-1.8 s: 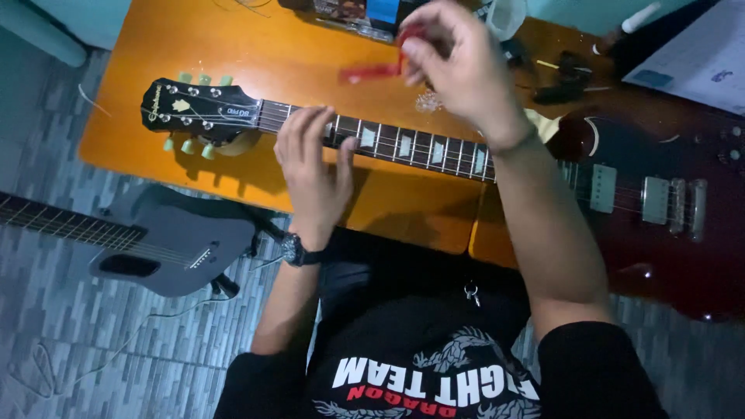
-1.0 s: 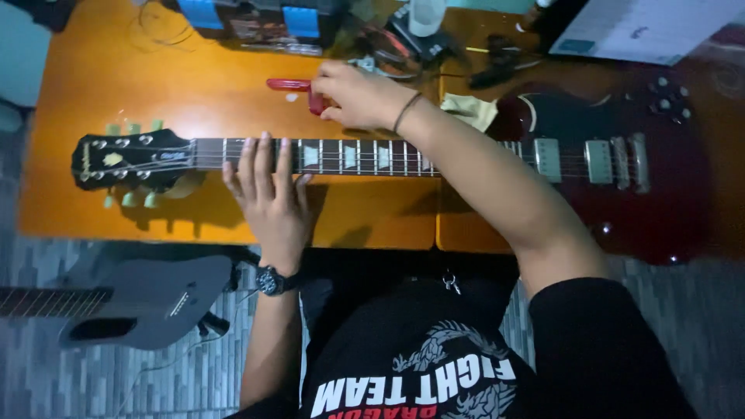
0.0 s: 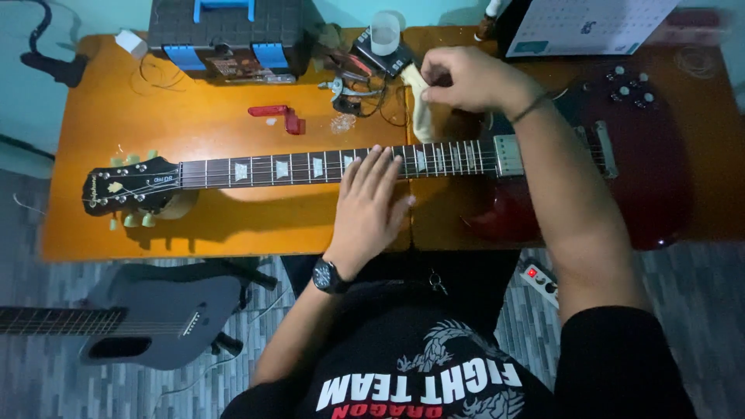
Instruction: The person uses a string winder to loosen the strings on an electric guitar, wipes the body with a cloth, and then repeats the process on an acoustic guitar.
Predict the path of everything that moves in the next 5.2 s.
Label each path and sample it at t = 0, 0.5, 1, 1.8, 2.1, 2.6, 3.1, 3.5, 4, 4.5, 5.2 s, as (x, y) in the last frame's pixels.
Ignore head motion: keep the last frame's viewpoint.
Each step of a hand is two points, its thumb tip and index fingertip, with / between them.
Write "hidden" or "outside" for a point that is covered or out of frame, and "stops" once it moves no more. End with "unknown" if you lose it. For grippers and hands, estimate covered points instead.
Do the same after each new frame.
pale yellow cloth: (419, 102) (447, 184) (401, 174) (150, 204) (161, 201) (429, 167) (577, 140) (454, 161) (606, 138) (641, 125) (684, 131)
dark red electric guitar: (509, 155) (509, 155) (509, 155) (424, 192) (422, 189) (496, 160) (528, 155) (543, 156) stops
left hand: (410, 195)/(396, 156) (407, 128)/(394, 149) (365, 159)/(357, 150) (162, 234)/(217, 207) (153, 238)/(207, 197) (163, 231)/(213, 195) (177, 224)/(219, 221) (190, 216)/(222, 222) (194, 212)/(224, 211) (192, 215)/(227, 216) (193, 225)/(228, 227)
right hand: (425, 98)/(426, 90) (455, 124)/(445, 102) (418, 130)/(410, 116) (204, 225)/(195, 169) (217, 225)/(202, 169) (428, 204)/(446, 145) (556, 178)/(591, 132) (409, 206)/(442, 140) (559, 172)/(595, 130) (584, 158)/(618, 115) (640, 153)/(663, 136)

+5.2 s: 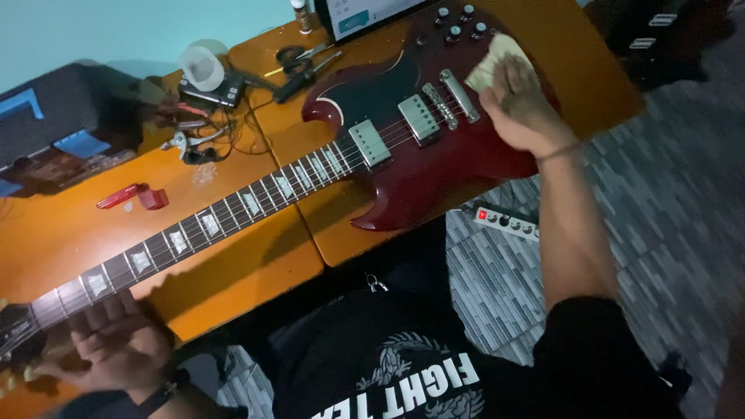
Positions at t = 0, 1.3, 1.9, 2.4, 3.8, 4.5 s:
pale yellow cloth: (496, 61) (440, 60) (510, 52) (480, 18) (491, 147) (496, 107)
left hand: (37, 376)/(96, 350) (18, 383)/(86, 357) (23, 382)/(89, 350) (43, 370)/(85, 335) (39, 370)/(87, 329) (12, 388)/(67, 347)
right hand: (479, 91)/(499, 63) (449, 54)/(445, 66) (482, 75)/(496, 45) (478, 34)/(483, 13) (447, 204)/(466, 149) (462, 146)/(455, 103)

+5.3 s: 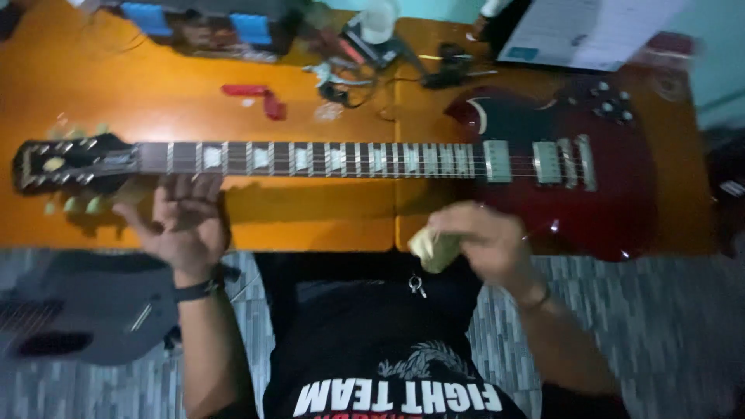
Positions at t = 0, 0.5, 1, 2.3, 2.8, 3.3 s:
pale yellow cloth: (434, 247) (421, 73) stops
dark red electric guitar: (497, 161) (463, 177) (471, 146) (487, 182) hidden hidden
left hand: (113, 206)/(167, 204) (161, 194)/(176, 184) (267, 176)/(277, 200) (337, 139)/(373, 143) unknown
right hand: (444, 241)/(435, 227) (417, 99)/(412, 62) (410, 181)/(409, 141) (428, 182)/(428, 172) unknown

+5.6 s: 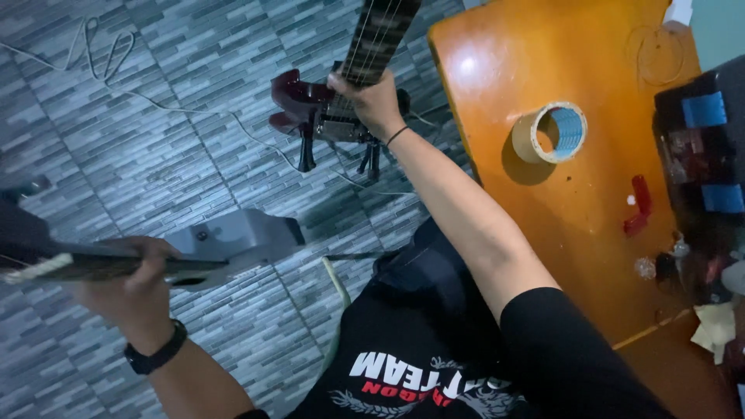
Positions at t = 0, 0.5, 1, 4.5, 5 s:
dark red electric guitar: (343, 107) (339, 100) (342, 88) (349, 84) (349, 84)
gray acoustic guitar: (192, 258) (214, 246) (240, 238) (715, 411) outside
left hand: (139, 237)/(158, 250) (114, 259)/(169, 272) (238, 233)/(231, 243) (703, 293)/(678, 300) (723, 294)/(692, 271)
right hand: (329, 78)/(337, 81) (325, 53)/(331, 56) (331, 36)/(339, 42) unknown

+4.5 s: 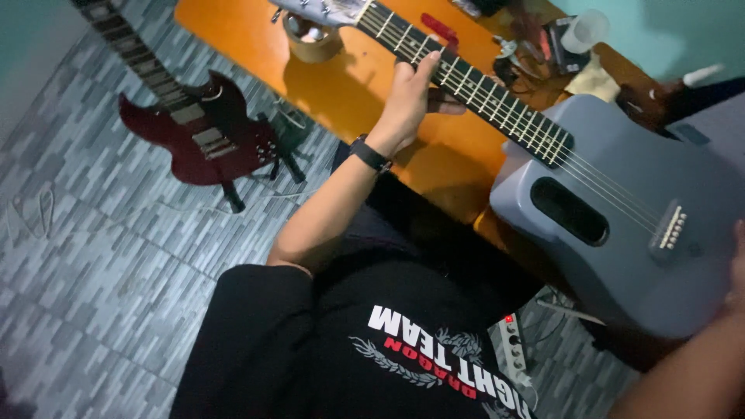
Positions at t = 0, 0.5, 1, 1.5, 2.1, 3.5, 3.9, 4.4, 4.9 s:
gray acoustic guitar: (570, 154) (609, 176) (599, 162) (602, 170) (606, 178) (634, 151) (624, 149) (605, 147) (593, 146)
roll of tan tape: (312, 37) (312, 37) (323, 22) (350, 24) (347, 24) (362, 29) (353, 32) stops
left hand: (441, 55)/(443, 77) (463, 46)/(457, 52) (332, 51)/outside (367, 48)/outside (366, 48)/outside (369, 43)/outside (369, 48)/outside (356, 53)/outside (360, 44)/outside

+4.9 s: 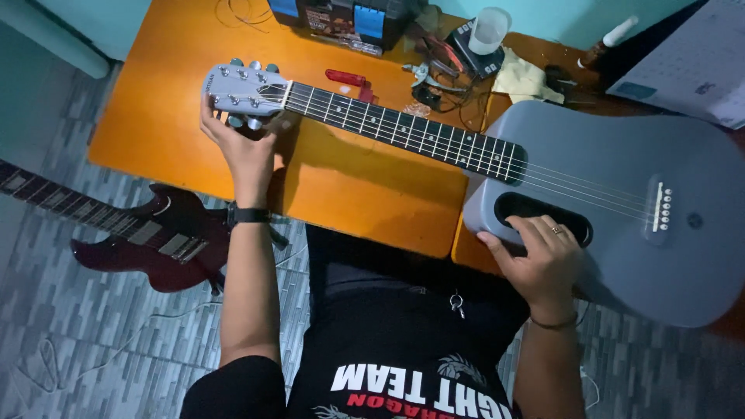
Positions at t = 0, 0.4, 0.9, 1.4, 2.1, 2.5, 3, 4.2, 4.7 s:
red string winder: (352, 81) (352, 81) (352, 81) (342, 76) (312, 66) (320, 186) (297, 187) (251, 157) (254, 142)
gray acoustic guitar: (529, 165) (526, 166) (489, 172) (446, 168) (474, 178) (474, 178) (474, 178) (503, 172) (497, 170)
roll of tan tape: (262, 119) (259, 119) (267, 117) (268, 94) (274, 94) stops
left hand: (275, 127)/(202, 91) (279, 121)/(202, 95) (283, 127)/(204, 101) (282, 121)/(203, 104) (273, 143)/(206, 121) (282, 204)/(314, 191) (284, 201)/(280, 189) (231, 171)/(232, 159) (234, 156)/(232, 152)
right hand: (482, 233)/(506, 227) (484, 234)/(505, 223) (408, 117)/(413, 108) (340, 81)/(346, 75) (299, 70)/(297, 66) (299, 192)/(285, 181) (322, 184)/(305, 155) (361, 149)/(344, 124) (360, 150)/(344, 123)

